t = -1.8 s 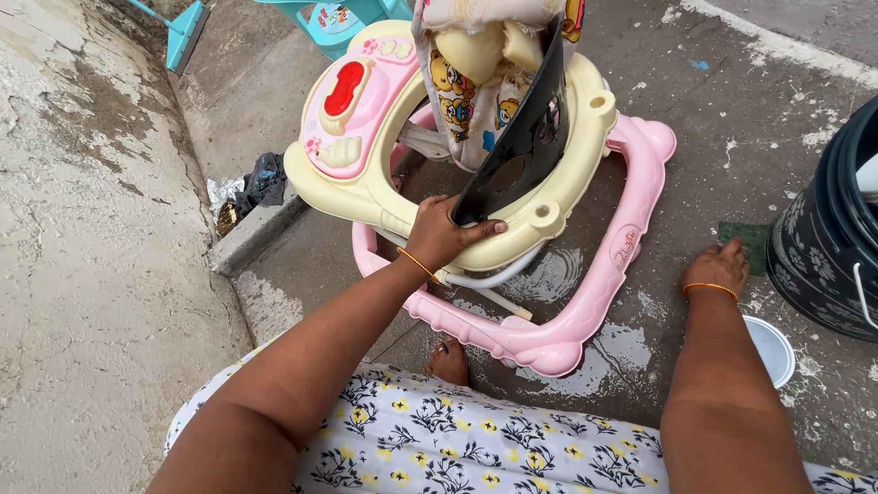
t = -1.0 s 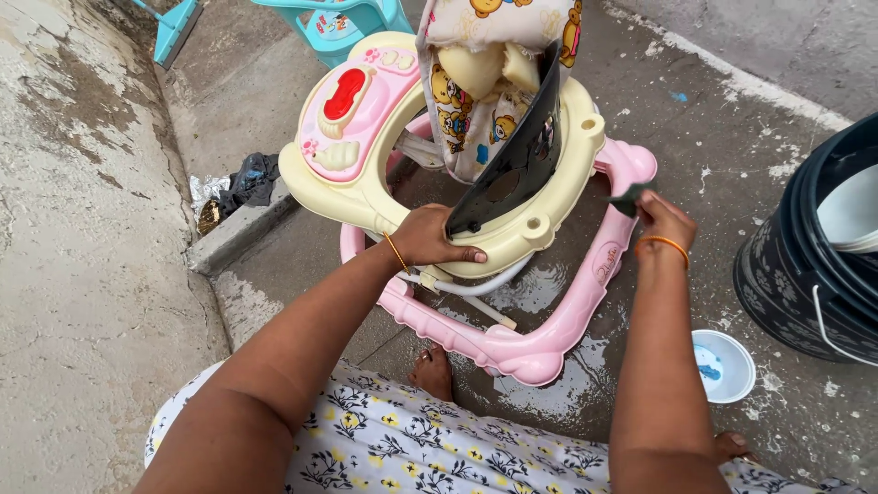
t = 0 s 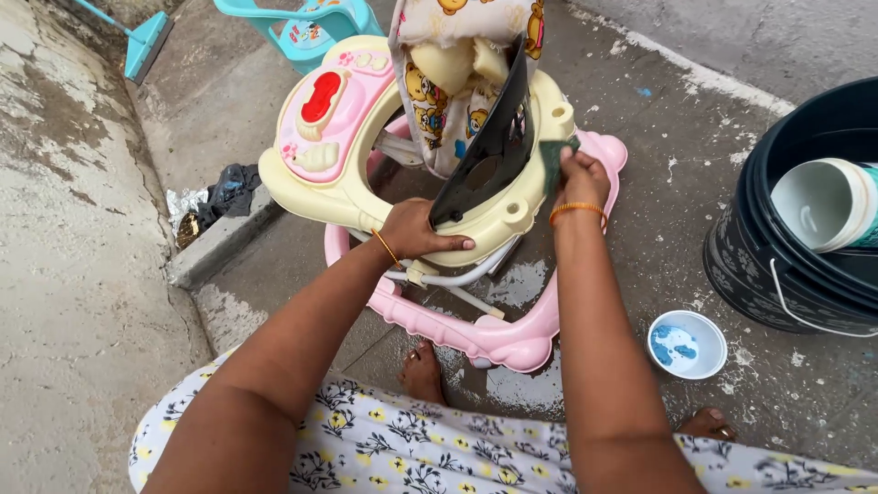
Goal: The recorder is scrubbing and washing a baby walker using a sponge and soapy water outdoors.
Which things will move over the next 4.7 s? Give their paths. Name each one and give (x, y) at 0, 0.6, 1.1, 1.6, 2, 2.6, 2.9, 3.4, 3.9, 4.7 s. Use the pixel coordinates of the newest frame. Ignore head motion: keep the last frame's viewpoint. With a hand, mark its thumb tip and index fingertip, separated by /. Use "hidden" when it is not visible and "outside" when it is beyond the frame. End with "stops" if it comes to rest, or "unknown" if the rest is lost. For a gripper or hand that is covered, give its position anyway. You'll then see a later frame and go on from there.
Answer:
pink and cream baby walker: (446, 189) (457, 182) (452, 182) (439, 183) (442, 186) (437, 188) (430, 187) (417, 185) (423, 180) (458, 184)
green scrub pad: (554, 161) (535, 199) (495, 228) (489, 234) (507, 219) (521, 190) (510, 238) (460, 261) (526, 239) (619, 252)
left hand: (469, 250)/(456, 222) (478, 236)/(465, 206) (474, 231)/(462, 201) (478, 224)/(462, 200) (478, 223)/(463, 201) (478, 229)/(464, 208) (479, 230)/(466, 204) (482, 225)/(469, 198) (445, 179)/(438, 146) (473, 236)/(477, 174)
right hand: (564, 151)/(569, 152) (545, 192)/(538, 204) (507, 217)/(521, 223) (497, 225)/(506, 229) (516, 214)/(524, 214) (519, 186)/(535, 181) (514, 231)/(532, 229) (470, 263)/(478, 251) (538, 232)/(550, 220) (609, 252)/(623, 250)

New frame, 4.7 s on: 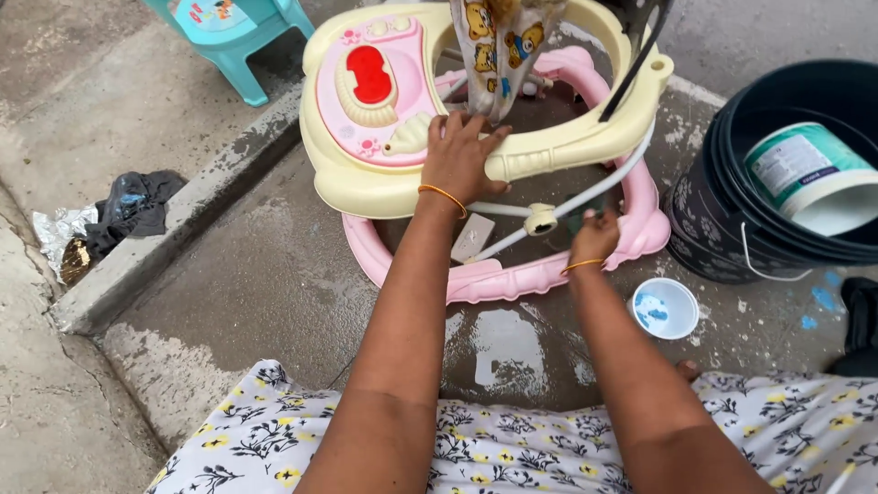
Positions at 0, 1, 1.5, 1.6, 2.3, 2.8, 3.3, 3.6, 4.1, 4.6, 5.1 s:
pink and cream baby walker: (487, 140) (489, 122) (487, 122) (491, 124) (506, 130) stops
green scrub pad: (593, 210) (631, 261) (650, 285) (661, 272) (477, 199) (536, 198) (474, 201) (497, 199) (535, 195) hidden hidden
left hand: (504, 192)/(508, 128) (509, 177)/(508, 108) (513, 171)/(506, 102) (510, 161)/(502, 106) (476, 137)/(443, 89) (474, 137)/(443, 95) (468, 139)/(437, 98) stops
right hand: (585, 211)/(595, 207) (643, 292)/(655, 289) (656, 281)/(667, 274) (656, 260)/(665, 256) (472, 199)/(485, 186) (534, 204)/(535, 185) (488, 198)/(483, 190) (498, 191)/(493, 185) (532, 198)/(524, 196) (516, 203)/(508, 186) (446, 219)/(452, 196)

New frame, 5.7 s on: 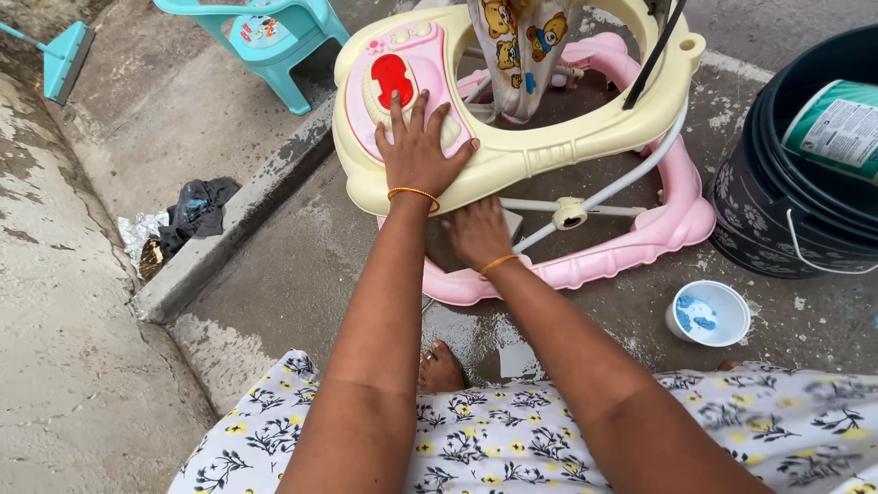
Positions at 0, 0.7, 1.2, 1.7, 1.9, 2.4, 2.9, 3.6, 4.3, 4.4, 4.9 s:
pink and cream baby walker: (519, 137) (522, 140) (517, 136) (512, 137) (514, 137) (516, 137) (513, 136) (504, 131) stops
green scrub pad: hidden hidden (570, 192) (551, 196) (566, 196) hidden hidden (602, 174) (673, 114) (664, 134) (669, 111)
right hand: (449, 222)/(459, 195) (493, 227)/(490, 197) (574, 203)/(562, 179) (559, 223)/(551, 192) (574, 222)/(563, 190) (626, 182)/(627, 158) (599, 202)/(597, 180) (613, 173)/(623, 165) (681, 75)/(665, 77) (678, 93)/(656, 94) (682, 70)/(656, 78)

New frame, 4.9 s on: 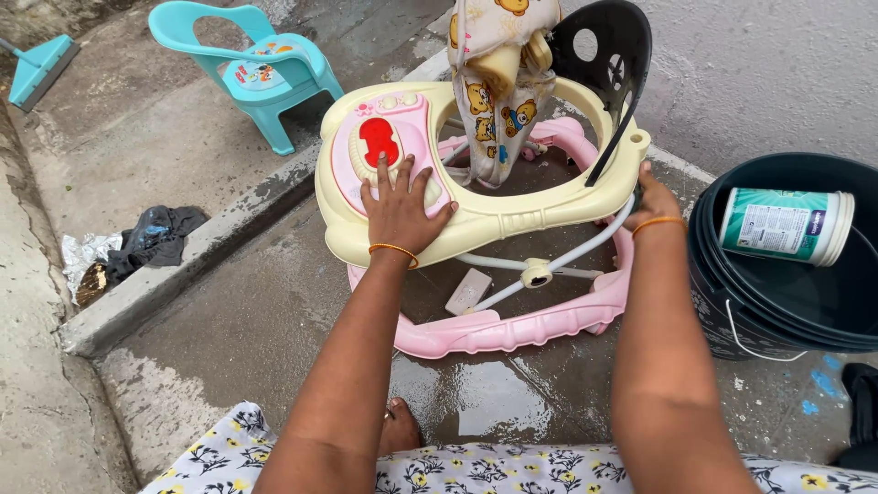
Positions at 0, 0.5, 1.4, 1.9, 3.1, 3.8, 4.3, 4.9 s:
green scrub pad: (635, 196) (605, 235) (636, 205) (629, 217) (553, 263) (584, 273) (597, 258) (543, 265)
right hand: (646, 163)/(625, 166) (630, 216)/(615, 206) (651, 180)/(631, 176) (670, 203)/(627, 200) (558, 281)/(554, 265) (579, 280)/(585, 273) (594, 265)/(603, 258) (537, 275)/(535, 256)

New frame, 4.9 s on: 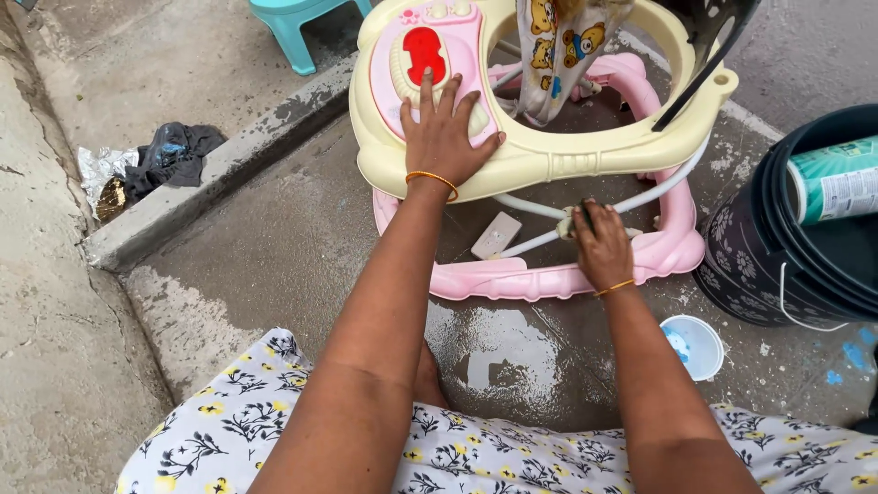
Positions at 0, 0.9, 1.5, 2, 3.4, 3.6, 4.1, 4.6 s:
green scrub pad: (583, 217) (522, 234) (521, 254) (526, 270) (529, 261) (517, 266) (487, 279) (511, 269)
left hand: (501, 139)/(474, 93) (499, 135)/(471, 91) (501, 133)/(473, 89) (499, 133)/(471, 88) (500, 129)/(470, 84) (497, 128)/(468, 84) (491, 124)/(461, 79) (493, 125)/(464, 78)
right hand: (575, 227)/(575, 206) (515, 260)/(514, 247) (521, 267)/(510, 259) (527, 273)/(520, 264) (519, 273)/(512, 258) (441, 289)/(437, 273) (490, 291)/(483, 283) (502, 279)/(502, 271)

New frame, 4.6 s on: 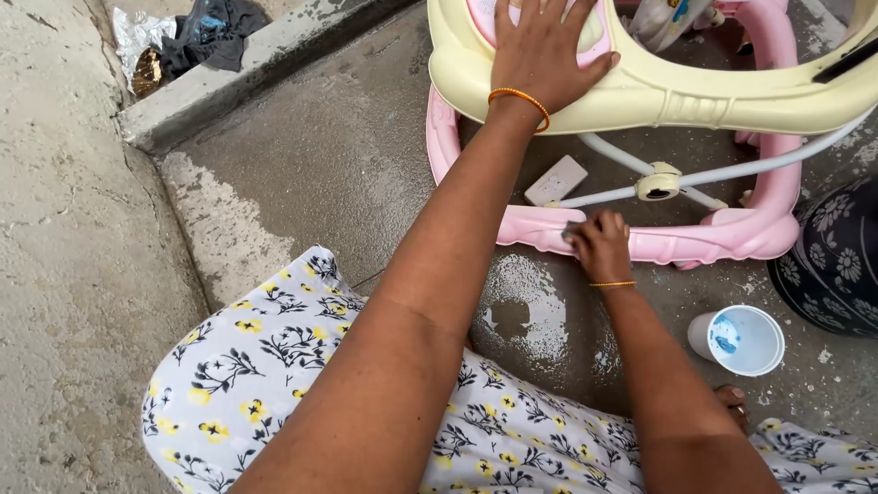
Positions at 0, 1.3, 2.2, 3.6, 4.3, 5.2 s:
pink and cream baby walker: (648, 93) (651, 100) (657, 97) (656, 95) (643, 89) (643, 76)
green scrub pad: (572, 232) (676, 238) (569, 239) (644, 285) (650, 293) (727, 336)
left hand: (612, 57)/outside (612, 58)/(582, 13) (613, 63)/outside (606, 63)/(587, 2) (603, 63)/(583, 1) (580, 34)/outside
right hand: (559, 241)/(561, 232) (659, 228)/(671, 230) (566, 246)/(571, 239) (707, 254)/(712, 254) (650, 295)/(672, 287) (730, 332)/(742, 326)

